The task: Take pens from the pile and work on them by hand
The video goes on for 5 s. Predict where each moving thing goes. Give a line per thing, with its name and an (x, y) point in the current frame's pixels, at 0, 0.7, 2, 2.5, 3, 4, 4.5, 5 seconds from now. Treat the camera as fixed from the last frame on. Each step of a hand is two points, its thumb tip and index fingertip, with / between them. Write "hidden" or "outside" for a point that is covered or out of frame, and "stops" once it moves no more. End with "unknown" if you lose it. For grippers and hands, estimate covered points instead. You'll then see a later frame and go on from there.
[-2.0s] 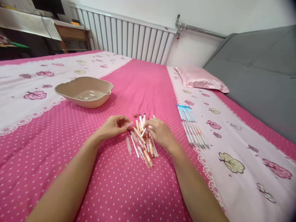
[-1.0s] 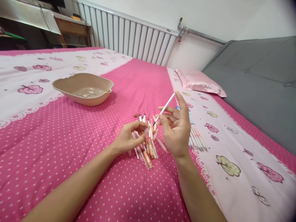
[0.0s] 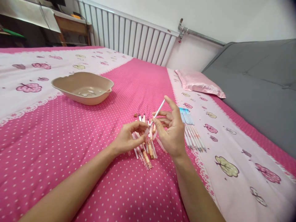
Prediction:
white pen refill: (158, 112) (147, 120) (132, 111) (131, 111) (132, 110) (133, 111) (133, 111) (136, 113)
translucent pink pen grip: (148, 131) (144, 128) (132, 118) (131, 118) (131, 117) (132, 118) (132, 118) (134, 121)
pink patterned pen barrel: hidden hidden (155, 133) (155, 133) (152, 128) (151, 126) (151, 124) (164, 115)
left hand: (149, 135)/(150, 130) (148, 132)/(148, 125) (134, 122)/(133, 116) (134, 122)/(133, 116) (134, 122)/(134, 116) (135, 123)/(135, 117) (135, 122)/(135, 117) (137, 124)/(137, 119)
right hand: (157, 118)/(166, 97) (151, 123)/(147, 110) (165, 131)/(160, 127) (160, 132)/(153, 128) (156, 128)/(152, 122) (152, 127)/(147, 122) (157, 124)/(151, 117) (159, 115)/(160, 112)

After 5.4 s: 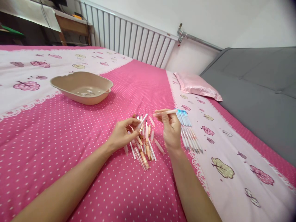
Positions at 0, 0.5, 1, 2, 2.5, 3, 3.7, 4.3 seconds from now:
white pen refill: (143, 121) (148, 126) (148, 126) (149, 124) hidden hidden hidden hidden
translucent pink pen grip: (139, 126) (142, 131) (142, 132) (145, 131) (144, 131) (144, 131) (144, 133) (144, 133)
pink patterned pen barrel: (166, 113) (166, 112) (161, 113) (155, 115) (153, 114) (153, 114) (151, 115) (151, 116)
left hand: (142, 128)/(142, 124) (144, 133)/(146, 129) (144, 134)/(147, 129) (147, 136)/(149, 130) (147, 134)/(149, 129) (146, 135)/(150, 134) (146, 138)/(150, 135) (146, 138)/(149, 137)
right hand: (164, 112)/(159, 112) (164, 112)/(161, 109) (157, 115)/(155, 110) (152, 118)/(148, 109) (148, 122)/(147, 113) (148, 122)/(145, 113) (146, 124)/(146, 115) (145, 124)/(147, 113)

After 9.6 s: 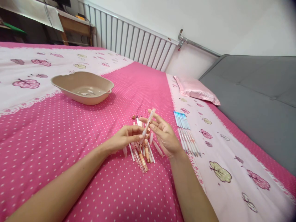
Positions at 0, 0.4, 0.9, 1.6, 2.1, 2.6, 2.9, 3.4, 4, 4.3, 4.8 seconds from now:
translucent pink pen grip: (144, 133) (144, 134) (144, 134) (143, 134) (144, 133) (143, 133) (139, 127) (131, 124) (133, 133) (170, 142) (207, 150)
pink patterned pen barrel: (151, 117) (151, 118) (151, 118) (148, 116) (149, 116) (146, 117) (140, 113) (124, 111) (126, 120) (172, 130) (211, 142)
left hand: (145, 137)/(150, 136) (145, 138)/(150, 137) (145, 138)/(148, 138) (146, 137)/(151, 135) (145, 137)/(148, 137) (145, 140)/(144, 138) (143, 132)/(140, 129) (135, 130)/(130, 126) (129, 134)/(126, 128) (114, 141)/(113, 133) (115, 147)/(111, 136)
right hand: (150, 124)/(149, 109) (146, 127)/(148, 115) (146, 127)/(147, 115) (146, 128)/(144, 117) (145, 128)/(145, 118) (143, 129)/(143, 120) (141, 125)/(142, 117) (132, 137)/(138, 129) (134, 142)/(135, 138) (172, 152)/(172, 148) (213, 157)/(213, 157)

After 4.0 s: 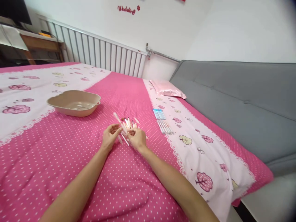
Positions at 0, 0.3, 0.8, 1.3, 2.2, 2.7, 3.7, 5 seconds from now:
translucent pink pen grip: (125, 129) (152, 130) (177, 130) (176, 130) stops
pink patterned pen barrel: (118, 120) (148, 119) (173, 122) (173, 123) (170, 125) stops
left hand: (122, 128)/(119, 127) (114, 135)/(110, 132) (114, 140)/(109, 136) (115, 140)/(109, 135) (115, 140)/(109, 135) (114, 140)/(109, 136) (114, 141)/(109, 137) (114, 142)/(110, 137)
right hand: (127, 134)/(127, 132) (152, 134)/(153, 133) (179, 133)/(180, 133) (177, 132)/(179, 132) (175, 132)/(177, 131) (176, 132)/(177, 131) (219, 162)/(224, 161) (196, 167)/(201, 161)

